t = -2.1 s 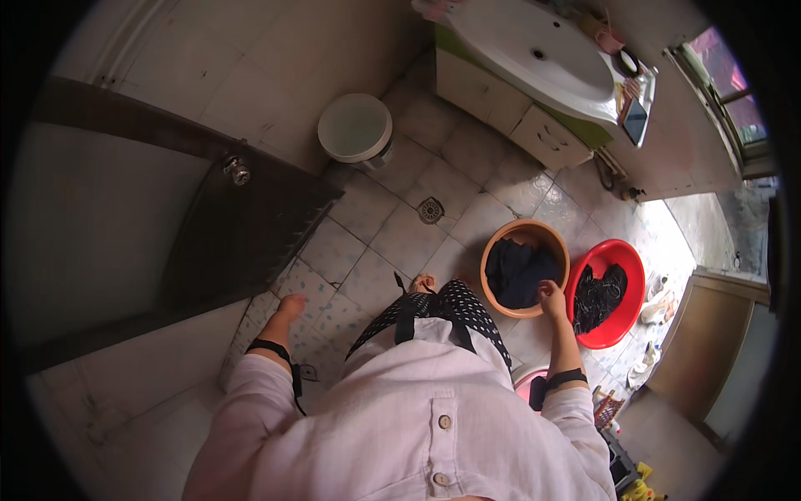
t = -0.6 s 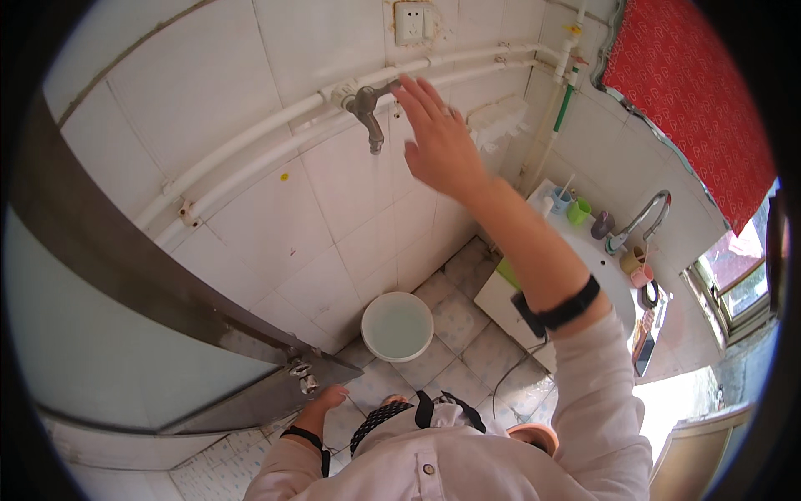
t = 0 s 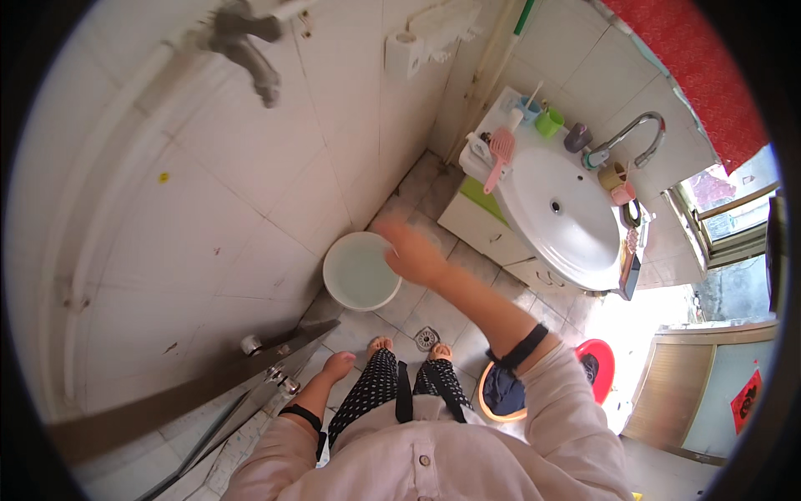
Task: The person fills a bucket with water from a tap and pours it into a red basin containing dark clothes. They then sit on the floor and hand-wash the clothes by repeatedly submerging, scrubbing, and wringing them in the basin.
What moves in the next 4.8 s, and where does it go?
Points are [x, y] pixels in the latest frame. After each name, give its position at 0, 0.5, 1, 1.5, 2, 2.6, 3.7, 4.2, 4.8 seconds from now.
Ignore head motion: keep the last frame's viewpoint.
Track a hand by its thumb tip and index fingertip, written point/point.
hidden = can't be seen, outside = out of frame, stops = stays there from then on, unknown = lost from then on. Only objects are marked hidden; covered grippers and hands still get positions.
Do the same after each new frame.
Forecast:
white plastic bucket: [362, 271] [362, 271] [368, 276] [412, 316] [462, 347] [535, 388] [556, 396] stops
left hand: [351, 363]/[353, 360] [360, 348]/[363, 345] [343, 317]/[341, 324] [364, 317]/[358, 314] [411, 340]/[409, 330] [509, 388]/[500, 375] [573, 401]/[564, 402] [581, 408]/[573, 402] [592, 413]/[586, 401]
right hand: [394, 256]/[383, 235] [387, 314]/[403, 313] [390, 307]/[396, 308] [431, 352]/[433, 348] [474, 376]/[474, 376] [534, 410]/[525, 406] [547, 405]/[541, 405] stops

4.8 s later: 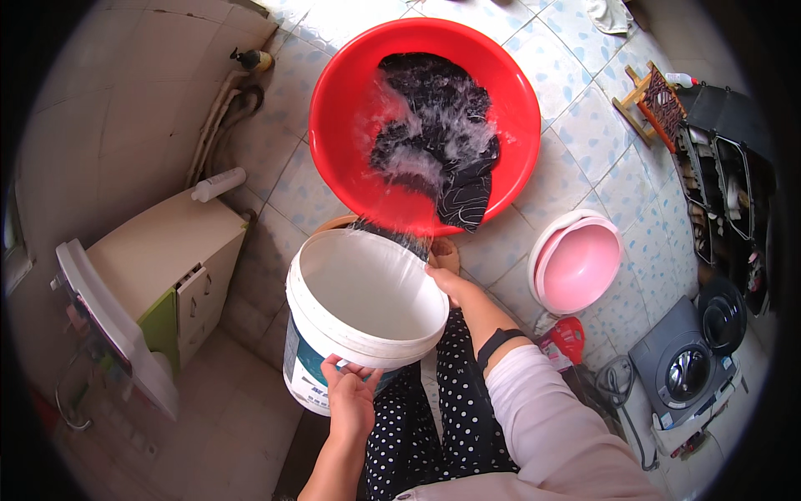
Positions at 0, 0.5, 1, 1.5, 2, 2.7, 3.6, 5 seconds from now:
white plastic bucket: [363, 316] [362, 321] [334, 338] [327, 333] [282, 396] [257, 399] stops
left hand: [359, 379]/[342, 351] [373, 384]/[349, 341] [386, 400]/[351, 337] [314, 424]/[294, 399] [348, 459]/[334, 454] [366, 451]/[359, 442] [307, 467]/[302, 463] [346, 462]/[345, 456]
right hand: [424, 267]/[416, 281] [427, 272]/[417, 285] [415, 283]/[410, 297] [375, 318]/[376, 305] [307, 387]/[307, 371] [303, 391]/[303, 384] [209, 423]/[209, 416] outside

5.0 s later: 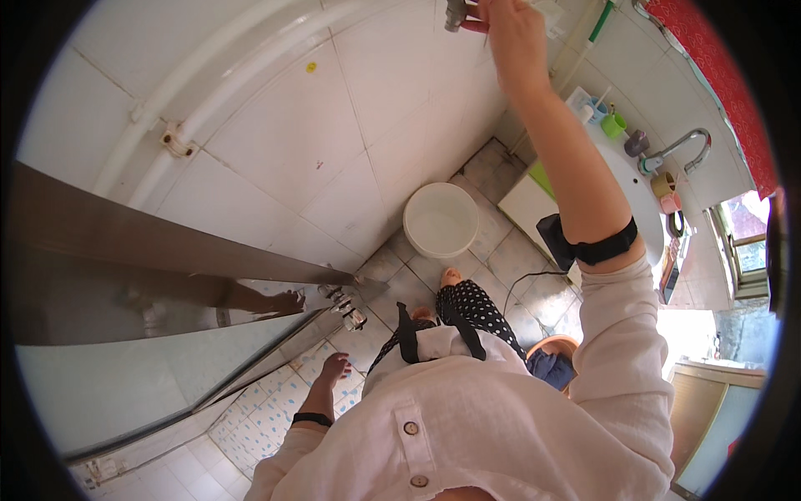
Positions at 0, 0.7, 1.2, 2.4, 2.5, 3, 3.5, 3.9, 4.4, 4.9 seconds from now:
left hand: [344, 361]/[348, 355] [353, 356]/[356, 349] [361, 344]/[363, 335] [362, 365]/[364, 356] [362, 367]/[363, 358] [350, 365]/[352, 356] [362, 333]/[365, 327] [377, 330]/[381, 325] [462, 314]/[467, 310] [511, 305]/[511, 305]
right hand: outside/[476, 13] outside outside/[438, 12] outside/[449, 10] outside/[453, 12] outside/[437, 9] [539, 154]/[524, 159] [560, 356]/[558, 358] [504, 440]/[500, 440] [498, 459]/[496, 457]

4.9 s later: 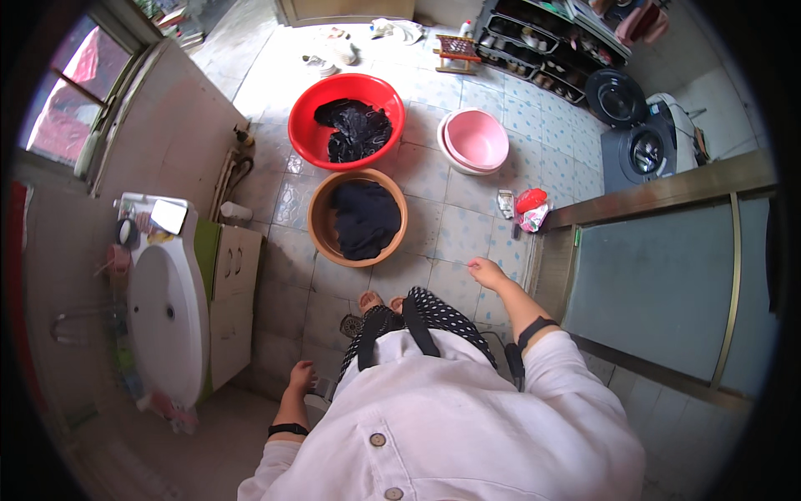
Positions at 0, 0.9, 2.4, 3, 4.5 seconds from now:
left hand: [310, 368]/[312, 361] [357, 221]/[359, 217] [351, 125]/[349, 125] [410, 139]/[404, 144] [513, 80]/[508, 86]
right hand: [468, 270]/[467, 268] [510, 202]/[507, 201] [458, 43]/[456, 45] [394, 27]/[392, 30] [389, 38]/[388, 41]

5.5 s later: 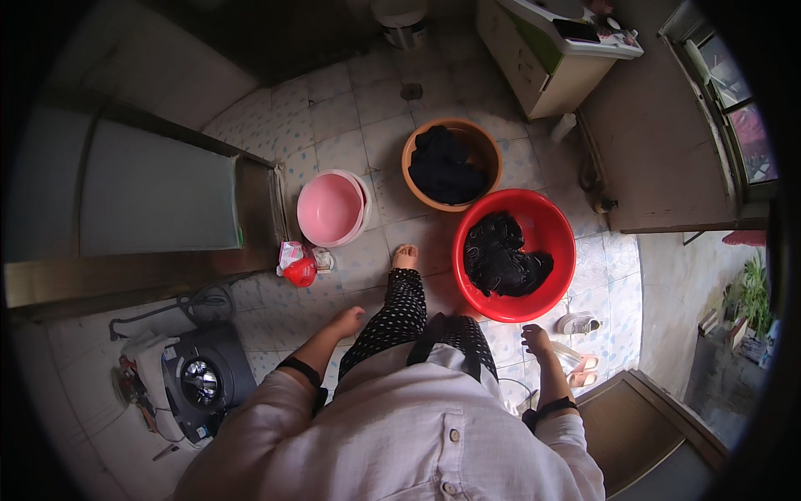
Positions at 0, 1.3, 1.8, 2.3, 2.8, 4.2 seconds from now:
small wooden folding stool: [442, 412] [442, 412] [448, 402] [445, 407] [380, 336] [352, 327]
left hand: [359, 320]/[363, 312] [340, 307]/[336, 318] [341, 249]/[343, 254] [436, 264]/[436, 266] [414, 248]/[415, 249] [308, 273]/[290, 269]
right hand: [523, 334]/[521, 331] [468, 393]/[455, 399] [438, 403]/[442, 398] [420, 408]/[424, 406] [442, 390]/[446, 387] [512, 316]/[517, 309]

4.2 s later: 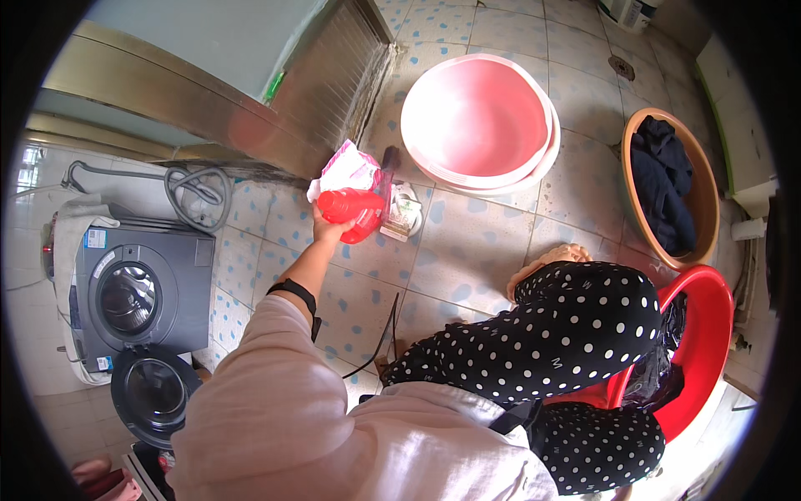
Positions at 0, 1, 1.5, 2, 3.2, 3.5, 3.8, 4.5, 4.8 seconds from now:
red detergent bottle: [352, 212] [526, 214] stops
pink and white detergent bag: [345, 173] [343, 176] [370, 191] [421, 280] [576, 284] [576, 284] [538, 278] [572, 217] [573, 224]
left hand: [351, 220]/[324, 199] [368, 199]/[354, 168] [348, 210]/[347, 205] [406, 271]/[413, 268] [623, 231]/[642, 225] [580, 244]/[592, 239] [530, 307]/[551, 296] [518, 189]/[521, 190] [529, 226]/[526, 194]
right hand: [614, 431]/[621, 421] [667, 408]/[672, 395] [654, 418]/[659, 406] [661, 406]/[667, 394] [616, 434]/[637, 422] [617, 440]/[636, 428] [616, 432]/[635, 418] [619, 434]/[636, 419] [615, 427]/[631, 412]

